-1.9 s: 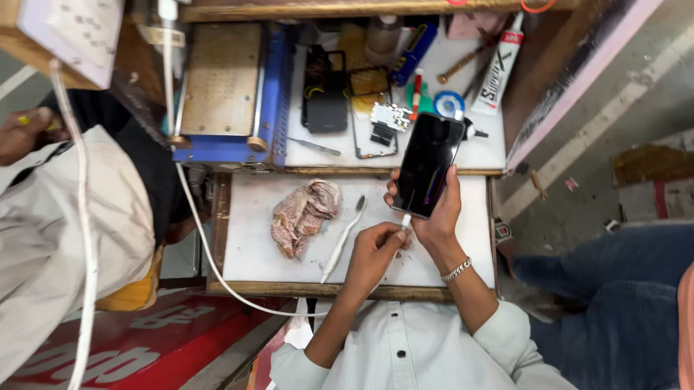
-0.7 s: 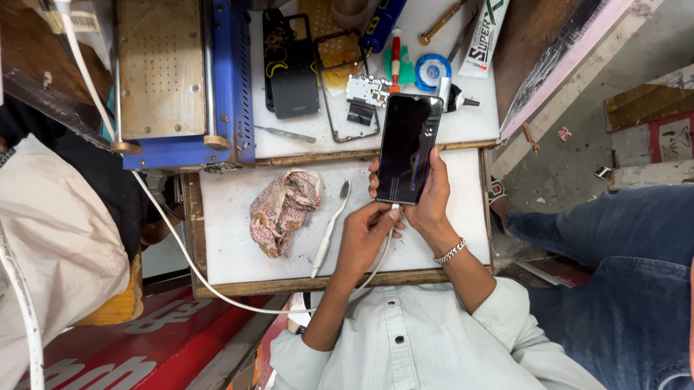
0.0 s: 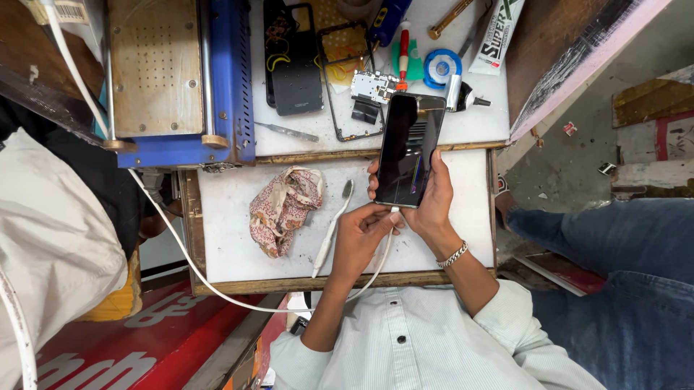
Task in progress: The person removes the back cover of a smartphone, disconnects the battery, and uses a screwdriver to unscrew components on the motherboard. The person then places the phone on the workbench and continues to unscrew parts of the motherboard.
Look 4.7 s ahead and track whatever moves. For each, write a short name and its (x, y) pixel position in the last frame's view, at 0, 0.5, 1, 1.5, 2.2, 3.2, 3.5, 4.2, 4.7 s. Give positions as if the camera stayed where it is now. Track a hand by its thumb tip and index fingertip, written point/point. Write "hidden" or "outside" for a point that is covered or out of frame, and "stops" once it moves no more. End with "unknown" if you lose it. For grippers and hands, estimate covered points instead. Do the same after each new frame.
smartphone chassis with motherboard: (409, 149) (412, 150) (417, 151) (420, 151) (463, 131) (426, 141) (415, 143) (441, 167) (426, 173)
display panel with yellow backing: (409, 149) (412, 150) (417, 151) (420, 151) (463, 131) (426, 141) (415, 143) hidden hidden
white charging cable: (204, 282) (209, 281) (210, 281) (212, 281) (216, 285) (219, 290) stops
left hand: (395, 216)/(399, 211) (397, 217)/(402, 213) (400, 217)/(404, 211) (403, 218)/(407, 213) (418, 232)/(415, 223) (390, 186)/(398, 175) (385, 189)/(387, 176) (443, 217)/(447, 206) (430, 170)/(437, 152)
right hand: (441, 147)/(388, 150) (440, 151)/(393, 150) (444, 152)/(396, 150) (447, 152)/(401, 149) (494, 142)/(446, 130) (454, 146)/(427, 126) (448, 147)/(430, 123) (480, 144)/(397, 146) (459, 154)/(418, 149)

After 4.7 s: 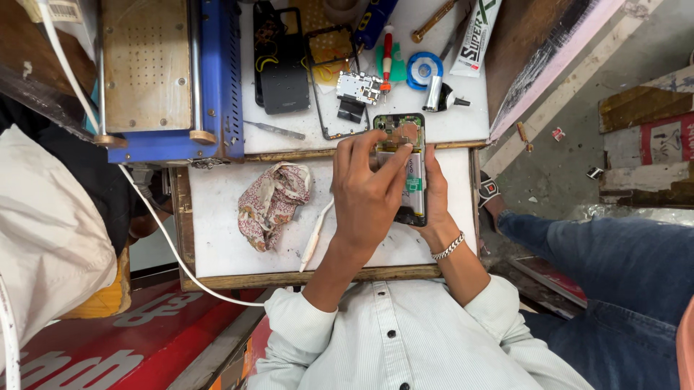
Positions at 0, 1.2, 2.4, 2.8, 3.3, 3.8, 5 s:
smartphone chassis with motherboard: (403, 169) (400, 170) (427, 165) (414, 173) (401, 174) (401, 171) (417, 161)
white phone battery with green tab: (412, 184) (391, 189) (382, 208) (373, 211) (360, 217) stops
left hand: (402, 163)/(407, 144) (392, 180)/(379, 174) (382, 227)/(370, 199) (399, 183)/(403, 164) (378, 178)/(400, 136) (378, 173)/(391, 152) (416, 220)/(357, 161)
right hand: (435, 151)/(397, 146) (427, 148)/(367, 145) (468, 142)/(388, 135) (453, 152)/(390, 142) (436, 155)/(385, 147) (435, 147)/(384, 145) (456, 156)/(391, 119)

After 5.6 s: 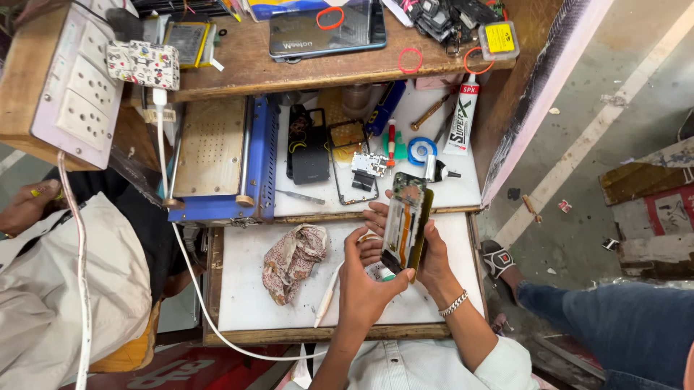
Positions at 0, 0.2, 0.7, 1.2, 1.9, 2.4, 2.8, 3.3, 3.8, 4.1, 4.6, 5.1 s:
smartphone chassis with motherboard: (403, 222) (387, 215) (317, 205) (308, 231) (309, 228) (318, 233) (320, 234) (318, 236) (330, 235) stops
display panel with yellow backing: (421, 230) (412, 230) (412, 225) (415, 218) (412, 187) (439, 196) (433, 201) (425, 200) (431, 199) (429, 200) (436, 187) (430, 143)
left hand: (411, 273)/(366, 227) (396, 265)/(345, 217) (338, 263)/(284, 218) (323, 279)/(281, 244) (322, 273)/(285, 241) (331, 283)/(294, 245) (331, 283)/(301, 246) (331, 286)/(300, 249) (339, 285)/(309, 243) (338, 285)/(309, 245) (337, 285)/(307, 244) (337, 283)/(299, 245)
right hand: (435, 223)/(389, 194) (429, 220)/(387, 202) (439, 205)/(395, 187) (449, 184)/(386, 180) (428, 182)/(379, 154) (453, 192)/(406, 168) (449, 193)/(401, 174) (420, 202)/(404, 178) (432, 194)/(419, 185) (431, 198)/(426, 181) (455, 185)/(440, 164) (429, 142)/(437, 122)

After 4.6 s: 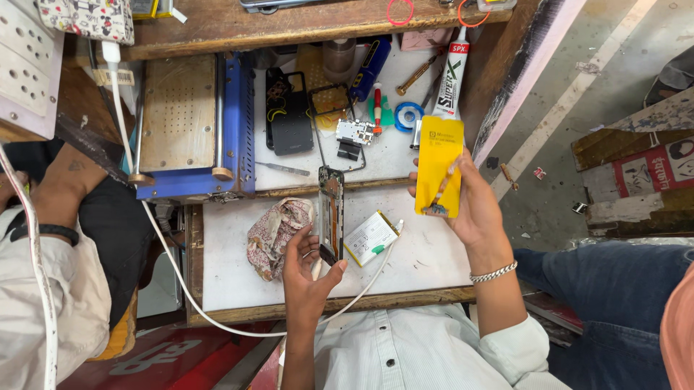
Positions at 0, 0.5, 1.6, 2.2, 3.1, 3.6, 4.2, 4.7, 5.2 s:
smartphone chassis with motherboard: (331, 217) (330, 218) (352, 209) (409, 220) (393, 238) (382, 235) (381, 244) stops
display panel with yellow backing: (439, 167) (430, 122) (416, 103) stops
left hand: (343, 265)/(311, 227) (343, 264)/(304, 229) (360, 257)/(316, 219) (394, 267)/(371, 238) (380, 228)/(393, 208) (374, 226)/(381, 211) (378, 230)/(377, 216) (371, 226)/(375, 212) (362, 228)/(369, 212)
right hand: (458, 164)/(441, 143) (428, 121)/(435, 100) (453, 148)/(466, 126) (460, 177)/(394, 168) (428, 192)/(389, 200) (404, 192)/(369, 200) (401, 198)/(368, 210) (396, 199)/(369, 211) (389, 196)/(362, 212)

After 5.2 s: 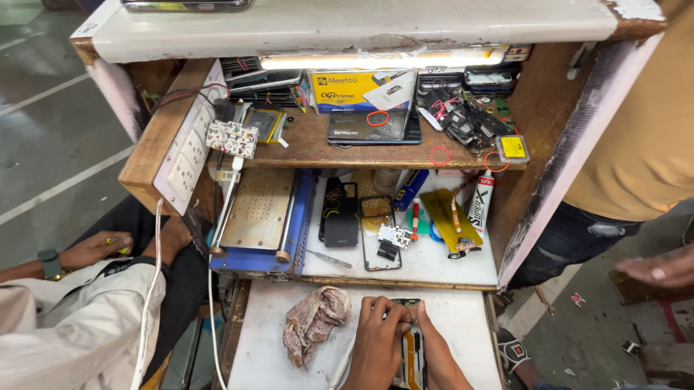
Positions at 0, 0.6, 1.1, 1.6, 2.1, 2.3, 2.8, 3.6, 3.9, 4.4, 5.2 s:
smartphone chassis with motherboard: (408, 349) (408, 363) (410, 360) (420, 353) (417, 359) (416, 363) (414, 365) (421, 359) (431, 355) (470, 349) (449, 360)
white toothbrush: (345, 361) (345, 361) (345, 361) (345, 361) (345, 361) (345, 361) (345, 361) (345, 361) (345, 361) (349, 341) (381, 339)
left hand: (395, 331)/(404, 316) (396, 339)/(404, 323) (400, 337)/(404, 326) (403, 342)/(414, 327) (405, 341)/(418, 327) (407, 336)/(417, 322) (403, 343)/(415, 323) (414, 340)/(417, 330) (377, 342)/(379, 325) (345, 358)/(342, 347) (334, 337)/(329, 328)
right hand: (423, 304)/(394, 315) (426, 312)/(401, 325) (433, 315)/(404, 323) (448, 312)/(413, 318) (446, 315)/(408, 317) (445, 317)/(407, 319) (444, 320)/(406, 328) (439, 319)/(409, 318) (436, 329)/(415, 316) (477, 332)/(460, 305) (456, 348)/(430, 316)

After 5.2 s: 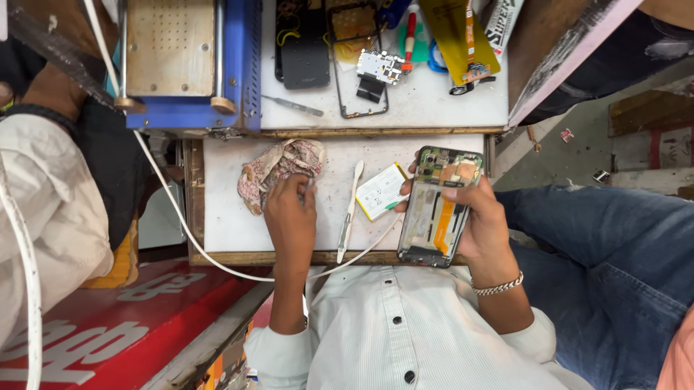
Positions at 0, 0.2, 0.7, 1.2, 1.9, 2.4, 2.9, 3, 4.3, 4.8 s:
smartphone chassis with motherboard: (439, 207) (436, 219) (427, 231) (428, 219) (425, 223) (425, 248) (428, 254) (429, 261) (427, 255) (421, 246)
small metal blade: hidden (314, 185) (339, 185) (371, 193) (389, 180) (422, 182) (413, 188) (411, 186) (394, 178) (344, 188)
left hand: (312, 189)/(305, 181) (313, 193)/(313, 182) (334, 194)/(330, 178) (364, 202)/(361, 187) (380, 191)/(374, 175) (411, 186)/(423, 170) (401, 196)/(411, 179) (399, 204)/(418, 186) (385, 182)/(390, 167) (333, 192)/(328, 181)
right hand: (450, 195)/(421, 161) (449, 207)/(414, 169) (442, 215)/(399, 180) (440, 202)/(407, 169) (437, 212)/(404, 172) (423, 233)/(396, 192) (426, 239)/(394, 191) (423, 243)/(390, 190) (422, 234)/(382, 201) (422, 220)/(382, 192)

